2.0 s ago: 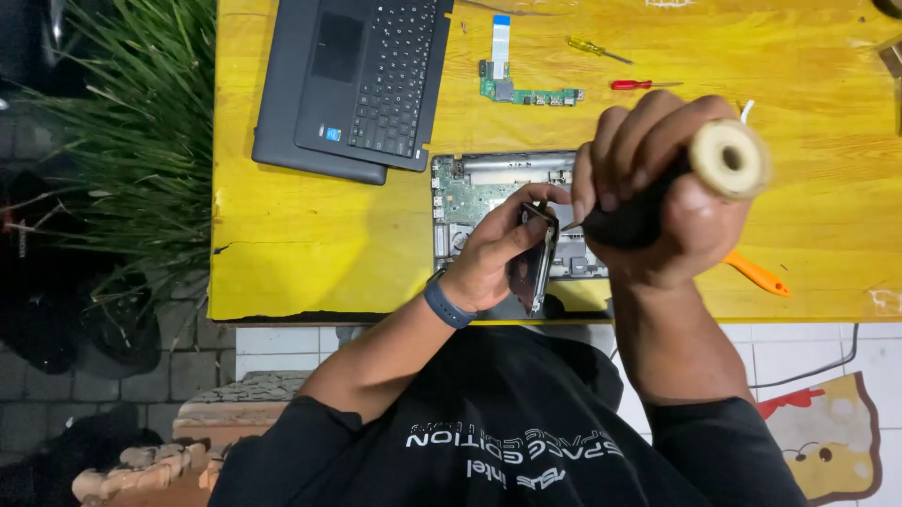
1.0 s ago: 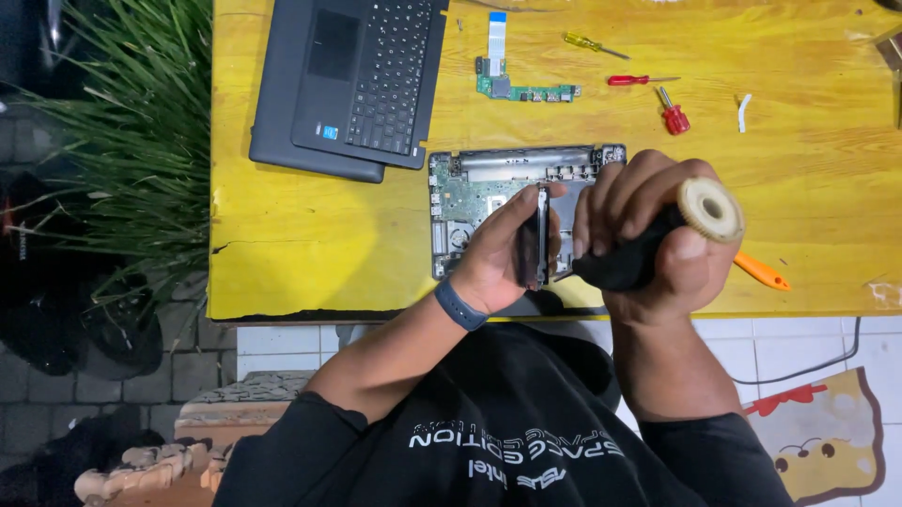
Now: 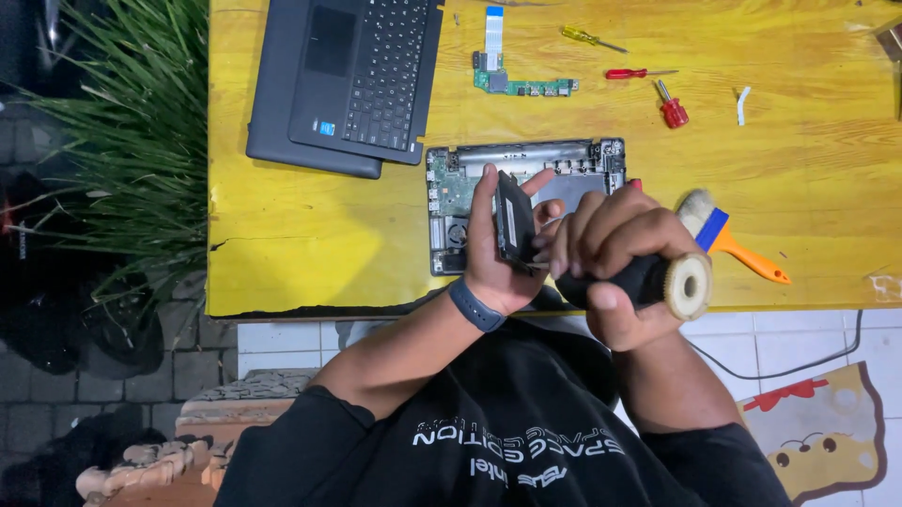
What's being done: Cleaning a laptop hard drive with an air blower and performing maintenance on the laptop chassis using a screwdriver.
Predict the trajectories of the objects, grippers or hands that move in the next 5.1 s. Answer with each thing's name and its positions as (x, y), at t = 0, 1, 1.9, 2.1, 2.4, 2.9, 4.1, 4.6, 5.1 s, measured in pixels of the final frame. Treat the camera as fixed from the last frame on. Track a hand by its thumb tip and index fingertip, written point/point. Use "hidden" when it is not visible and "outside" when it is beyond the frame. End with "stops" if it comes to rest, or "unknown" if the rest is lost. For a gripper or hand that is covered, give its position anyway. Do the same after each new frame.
blue laptop hard drive: (514, 220) (509, 216) (534, 204) (536, 203) (540, 204) (542, 197) (553, 191) stops
black rubber air blower: (617, 284) (598, 275) (666, 269) (685, 290) (675, 271) (684, 252) (680, 256) (726, 217) (740, 238)
left hand: (489, 170)/(554, 172) (473, 165)/(538, 175) (512, 178)/(520, 179) (513, 184)/(517, 184) (513, 187)/(524, 179) (519, 183)/(514, 173) (533, 202)/(512, 166) (528, 203)/(518, 178) (527, 203)/(535, 168)
right hand: (596, 288)/(603, 270) (578, 270)/(583, 269) (662, 276)/(665, 246) (683, 287)/(681, 275) (675, 271)/(662, 257) (690, 254)/(681, 230) (689, 236)/(680, 241) (766, 229)/(775, 179) (701, 276)/(787, 205)

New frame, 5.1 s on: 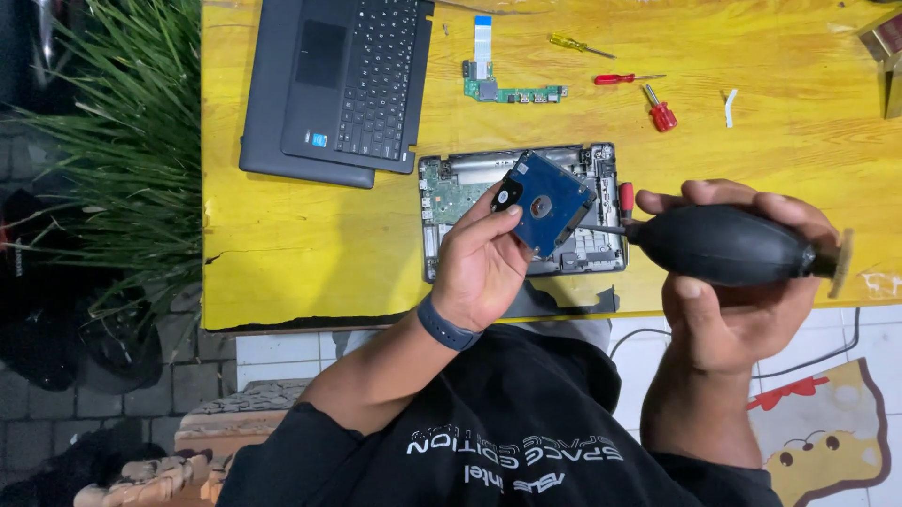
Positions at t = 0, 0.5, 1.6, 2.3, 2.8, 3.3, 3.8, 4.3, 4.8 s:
blue laptop hard drive: (545, 203) (547, 208) (543, 203) (540, 202) (544, 204) (538, 199) (532, 195) (528, 190) (526, 189)
black rubber air blower: (722, 245) (747, 257) (710, 274) (693, 274) (694, 273) (691, 264) (691, 250) (698, 237) (695, 244)
left hand: (516, 213)/(523, 177) (521, 215)/(527, 178) (516, 212)/(513, 173) (516, 211)/(505, 178) (521, 218)/(497, 183) (516, 212)/(494, 179) (510, 209)/(485, 172) (505, 205)/(483, 168) (504, 202)/(478, 163)
right hand: (686, 283)/(766, 212) (707, 294)/(793, 227) (680, 295)/(751, 259) (663, 292)/(724, 258) (663, 304)/(726, 257) (678, 291)/(725, 246) (654, 269)/(729, 231) (659, 264)/(741, 213) (694, 262)/(735, 225)

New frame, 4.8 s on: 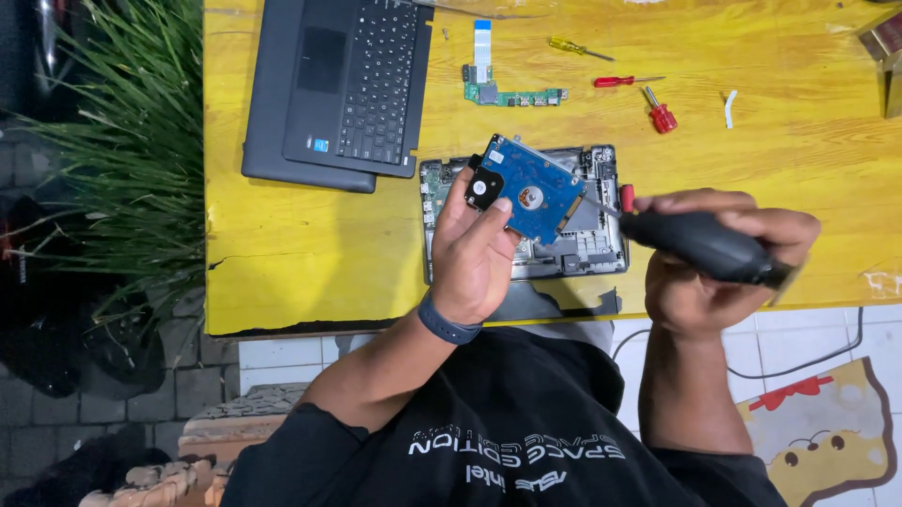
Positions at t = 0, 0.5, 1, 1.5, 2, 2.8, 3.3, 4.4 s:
black rubber air blower: (698, 245) (700, 250) (709, 244) (694, 265) (670, 276) (689, 263) (645, 289) (632, 306)
left hand: (505, 204)/(479, 165) (511, 209)/(490, 173) (511, 209)/(491, 174) (506, 200)/(502, 164) (502, 199)/(484, 163) (507, 195)/(499, 154) (503, 198)/(512, 166) (499, 199)/(491, 161)
right hand: (697, 263)/(737, 226) (736, 252)/(737, 229) (689, 260)/(745, 218) (659, 292)/(736, 239) (636, 283)/(707, 252) (660, 279)/(721, 237) (607, 310)/(667, 263) (579, 309)/(635, 282)

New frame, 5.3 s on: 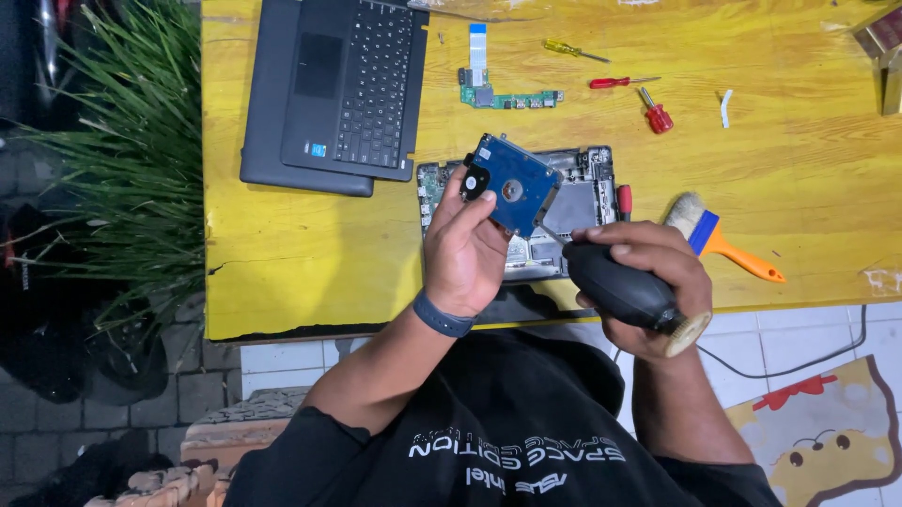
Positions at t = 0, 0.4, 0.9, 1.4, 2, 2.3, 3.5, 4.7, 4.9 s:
black rubber air blower: (620, 286) (619, 283) (624, 275) (610, 279) (619, 267) (605, 269) (605, 241) (607, 258) (609, 253)
right hand: (579, 297)/(617, 256) (594, 304)/(613, 250) (585, 295)/(621, 238) (595, 307)/(599, 256) (605, 285)/(605, 239) (586, 288)/(594, 248) (563, 253)/(601, 201) (575, 263)/(596, 233) (582, 247)/(594, 223)

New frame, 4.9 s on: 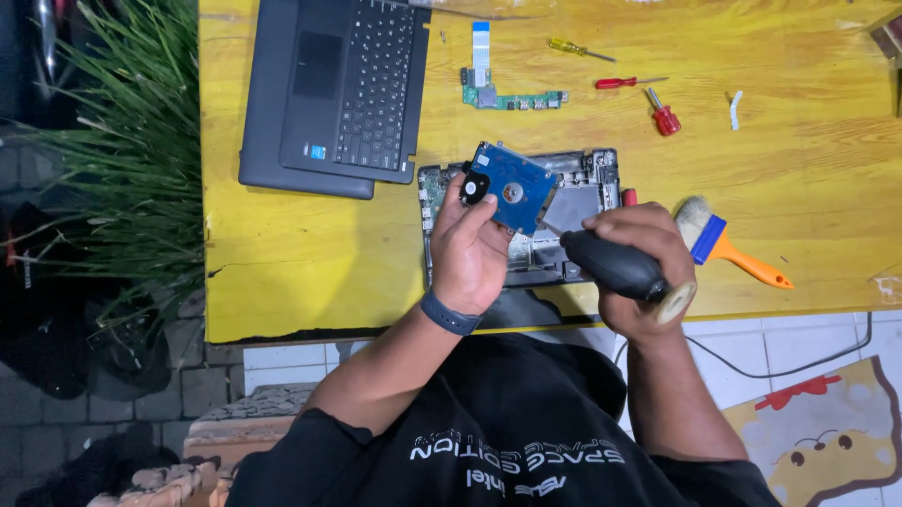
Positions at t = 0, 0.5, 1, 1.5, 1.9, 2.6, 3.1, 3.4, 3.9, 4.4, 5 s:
blue laptop hard drive: (510, 189) (514, 187) (511, 188) (511, 187) (510, 187) (508, 186) (505, 184) (498, 184) (508, 215) (493, 215) (467, 183)
black rubber air blower: (615, 265) (619, 258) (638, 241) (641, 243) (632, 244) (641, 231) (643, 234) (620, 237) (615, 282) (588, 280) (640, 253)
left hand: (490, 201)/(473, 172) (491, 201)/(478, 173) (489, 196)/(483, 164) (489, 193)/(482, 161) (486, 195)/(479, 163) (485, 199)/(476, 166) (482, 205)/(466, 174) (482, 203)/(461, 171) (493, 225)/(464, 191) (485, 227)/(466, 206) (462, 204)/(426, 158)
right hand: (587, 259)/(600, 234) (593, 261)/(605, 231) (593, 260)/(647, 202) (591, 262)/(649, 201) (587, 263)/(639, 204) (605, 250)/(654, 191) (605, 242)/(647, 202) (580, 235)/(614, 206) (583, 291)/(614, 244) (558, 291)/(572, 248) (585, 267)/(640, 207)

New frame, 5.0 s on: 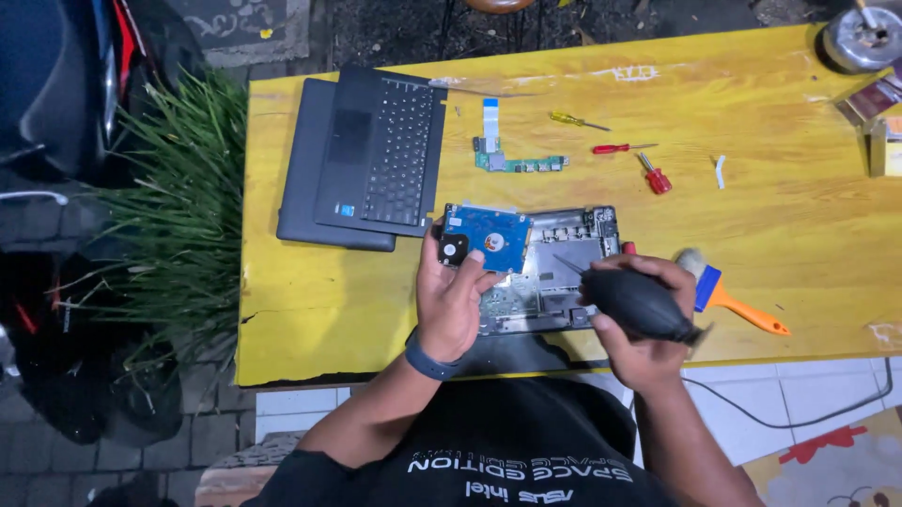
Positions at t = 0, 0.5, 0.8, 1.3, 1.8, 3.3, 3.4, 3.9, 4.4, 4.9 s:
blue laptop hard drive: (483, 238) (495, 244) (496, 245) (497, 246) (503, 244) (500, 244) (499, 244) (501, 249) (493, 259) (510, 271)
black rubber air blower: (637, 304) (621, 280) (635, 278) (636, 278) (632, 282) (627, 282) (628, 272) (629, 269) (584, 280) (677, 240)
left hand: (479, 257)/(447, 216) (486, 262)/(464, 221) (482, 273)/(465, 236) (483, 272)/(472, 239) (487, 255)/(493, 231) (487, 263)/(482, 231) (489, 261)/(482, 231) (492, 256)/(484, 228) (504, 260)/(503, 244) (500, 281)/(515, 265)
right hand: (589, 315)/(636, 264) (574, 284)/(621, 251) (601, 278)/(636, 250) (601, 272)/(631, 252) (589, 283)/(626, 254) (595, 278)/(613, 260) (595, 262)/(614, 252) (591, 268)/(620, 235) (545, 282)/(571, 244) (666, 267)/(677, 199)

